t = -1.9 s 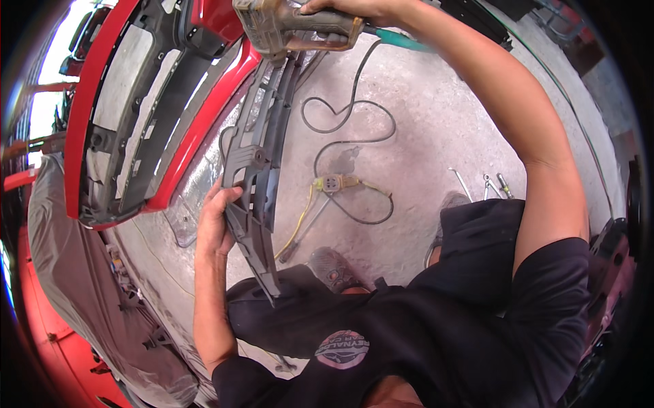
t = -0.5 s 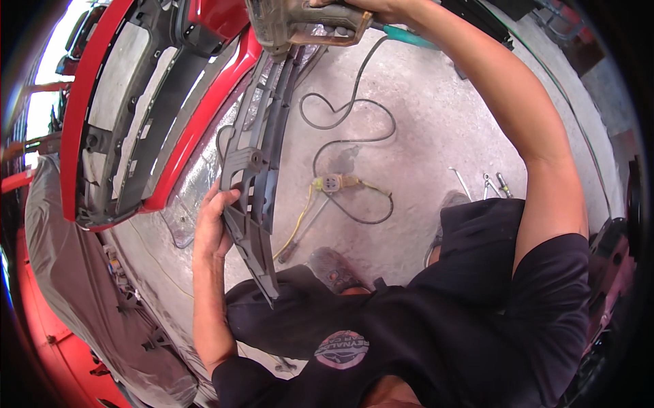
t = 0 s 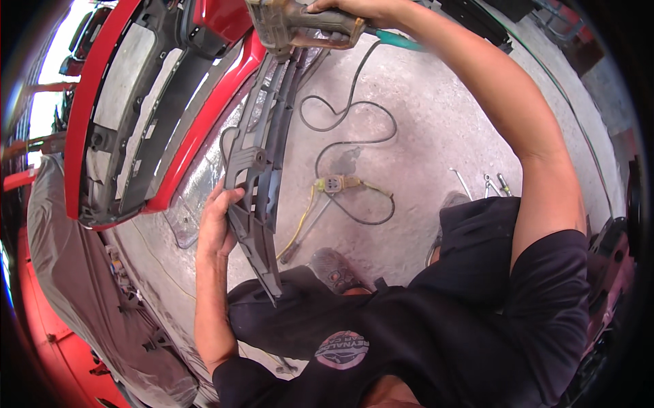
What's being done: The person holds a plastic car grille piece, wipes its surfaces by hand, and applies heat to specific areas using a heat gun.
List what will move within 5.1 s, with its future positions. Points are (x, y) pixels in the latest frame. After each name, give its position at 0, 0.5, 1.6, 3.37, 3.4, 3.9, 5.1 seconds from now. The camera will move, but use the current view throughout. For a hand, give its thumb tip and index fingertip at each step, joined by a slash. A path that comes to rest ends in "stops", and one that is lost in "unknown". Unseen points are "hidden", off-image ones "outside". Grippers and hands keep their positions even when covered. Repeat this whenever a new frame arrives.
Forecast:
black plastic car grille: (266, 112) (266, 113) (265, 110) (311, 51) (310, 53) (305, 60) (282, 64)
gray corded heat gun: (293, 24) (296, 20) (296, 27) (337, 107) stops
left hand: (239, 192)/(245, 171) (239, 192)/(243, 171) (239, 190)/(243, 163) (306, 54)/(281, 37) (304, 58)/(279, 39) (297, 66)/(275, 36) (270, 42)/(260, 40)
right hand: (311, 9)/(317, 19) (310, 10)/(316, 18) (326, 18)/(329, 22) (312, 34)/(326, 26) (308, 32)/(324, 26) (302, 35)/(319, 27) (282, 66)/(291, 40)

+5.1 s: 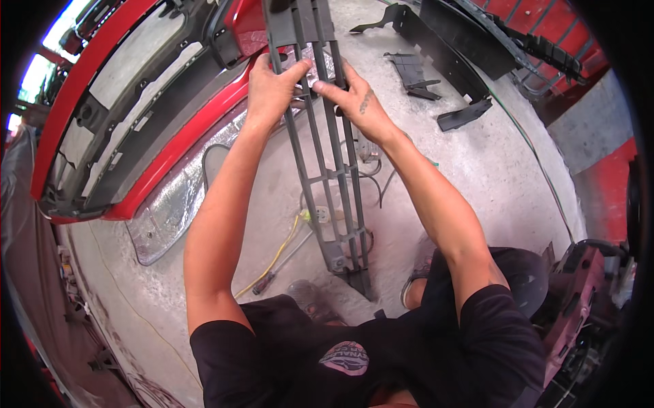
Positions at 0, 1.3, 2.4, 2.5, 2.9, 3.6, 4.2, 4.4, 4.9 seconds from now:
black plastic car grille: (312, 87) (309, 94) (308, 98) (309, 97) (309, 104) (314, 105) (318, 112) (310, 100) (340, 77)
left hand: (311, 62)/(296, 58) (308, 92)/(295, 69) (313, 88)/(296, 72) (313, 88)/(295, 72) (309, 96)/(293, 74) (313, 94)/(298, 74) (318, 93)/(302, 75) (300, 75)/(292, 69) (319, 77)/(317, 62)
right hand: (316, 88)/(323, 67) (309, 114)/(336, 69) (313, 103)/(321, 69) (314, 104)/(323, 70) (314, 116)/(324, 63) (314, 115)/(326, 59) (317, 110)/(335, 63) (327, 116)/(337, 84) (350, 44)/(360, 31)

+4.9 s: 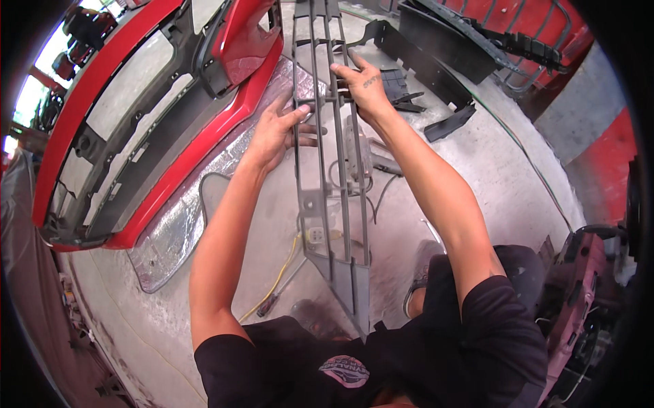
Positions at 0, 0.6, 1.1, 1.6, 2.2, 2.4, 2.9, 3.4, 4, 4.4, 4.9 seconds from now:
black plastic car grille: (325, 102) (332, 106) (329, 104) (337, 102) (329, 110) (330, 111) (331, 112) stops
left hand: (305, 105)/(303, 89) (291, 85)/(306, 89) (295, 88)/(308, 88) (314, 83)/(302, 81) (313, 84)/(301, 79) (316, 85)/(301, 80) (319, 85)/(301, 79) (323, 90)/(304, 74) (321, 86)/(300, 82) (326, 85)/(303, 79) (312, 68)/(304, 73)
right hand: (333, 69)/(341, 54) (341, 61)/(337, 65) (341, 56)/(335, 55) (354, 71)/(350, 50) (348, 88)/(342, 52) (350, 90)/(344, 52) (353, 93)/(349, 52) (336, 82)/(347, 49) (338, 93)/(342, 60) stops

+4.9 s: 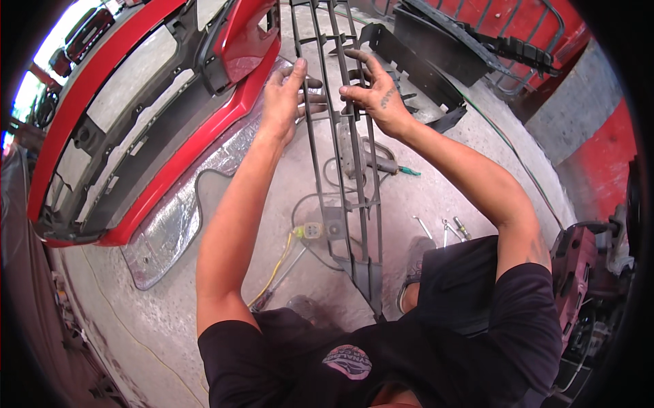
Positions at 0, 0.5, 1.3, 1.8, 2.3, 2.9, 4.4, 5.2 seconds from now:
black plastic car grille: (335, 107) (332, 109) (331, 109) (343, 106) (330, 100) (332, 101) (322, 96) (321, 103)
left hand: (314, 65)/(305, 70) (328, 85)/(305, 73) (320, 78)/(306, 73) (311, 78)/(326, 82) (305, 72)/(313, 76) (299, 74)/(310, 81) (297, 85)/(309, 87) (302, 90)/(298, 77)
right hand: (342, 91)/(347, 56) (340, 90)/(345, 59) (338, 91)/(341, 61) (344, 71)/(345, 53) (348, 69)/(346, 49) (344, 60)/(336, 60) (346, 63)/(345, 72) (348, 72)/(344, 80)

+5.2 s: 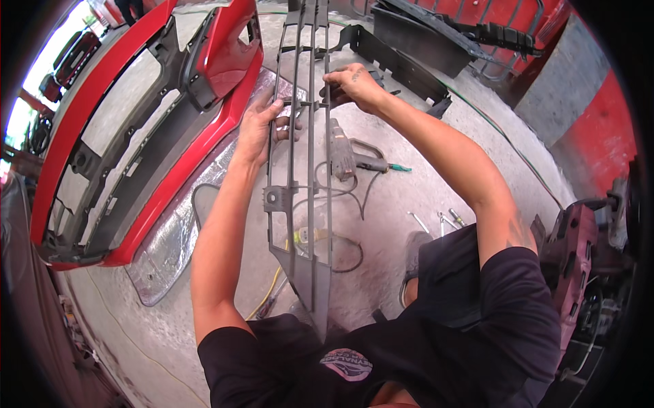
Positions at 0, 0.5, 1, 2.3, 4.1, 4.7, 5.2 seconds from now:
black plastic car grille: (304, 110) (302, 110) (307, 114) (318, 116) (307, 120) (302, 120) (320, 101)
left hand: (282, 99)/(278, 87) (277, 99)/(285, 93) (283, 101)/(289, 94) (298, 96)/(297, 88) (280, 98)/(291, 103) (279, 99)/(287, 100) (338, 122)/(315, 84)
right hand: (327, 77)/(324, 85) (329, 63)/(326, 77) (325, 81)/(327, 89) (340, 69)/(339, 79) (327, 106)/(322, 108) (324, 105)/(318, 104) (317, 75)/(321, 86)

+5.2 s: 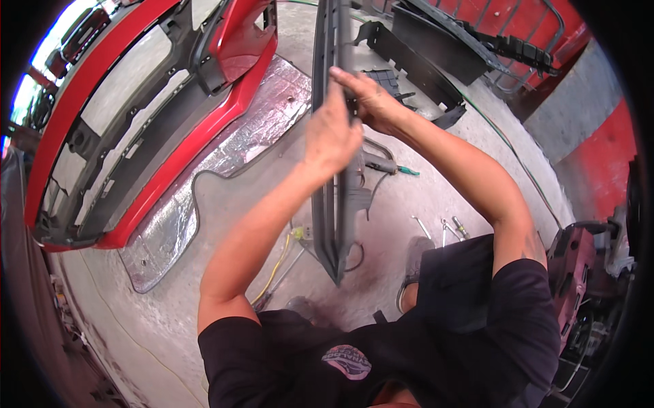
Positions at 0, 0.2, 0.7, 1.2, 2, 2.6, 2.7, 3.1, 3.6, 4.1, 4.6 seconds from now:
black plastic car grille: (335, 97) (349, 90) (346, 75) (302, 73) (268, 106) (279, 113) (280, 112) (278, 113) (284, 111) (287, 115) (276, 121)
left hand: (353, 120)/(332, 79) (374, 132)/(364, 93) (252, 87)/(255, 76) (277, 61)/(291, 12) (222, 113)/(212, 117) (238, 124)/(226, 128) (238, 121)/(226, 122) (238, 123)/(227, 127) (246, 131)/(232, 131) (242, 138)/(229, 136) (229, 148)/(220, 143)
right hand: (335, 69)/(335, 81) (353, 64)/(352, 63) (357, 53)/(349, 50) (344, 64)/(321, 42) (308, 114)/(295, 111) (302, 117)/(294, 114) (302, 117)/(295, 114) (306, 118)/(293, 119) (313, 114)/(296, 116) (349, 92)/(333, 93) (335, 111)/(322, 111)

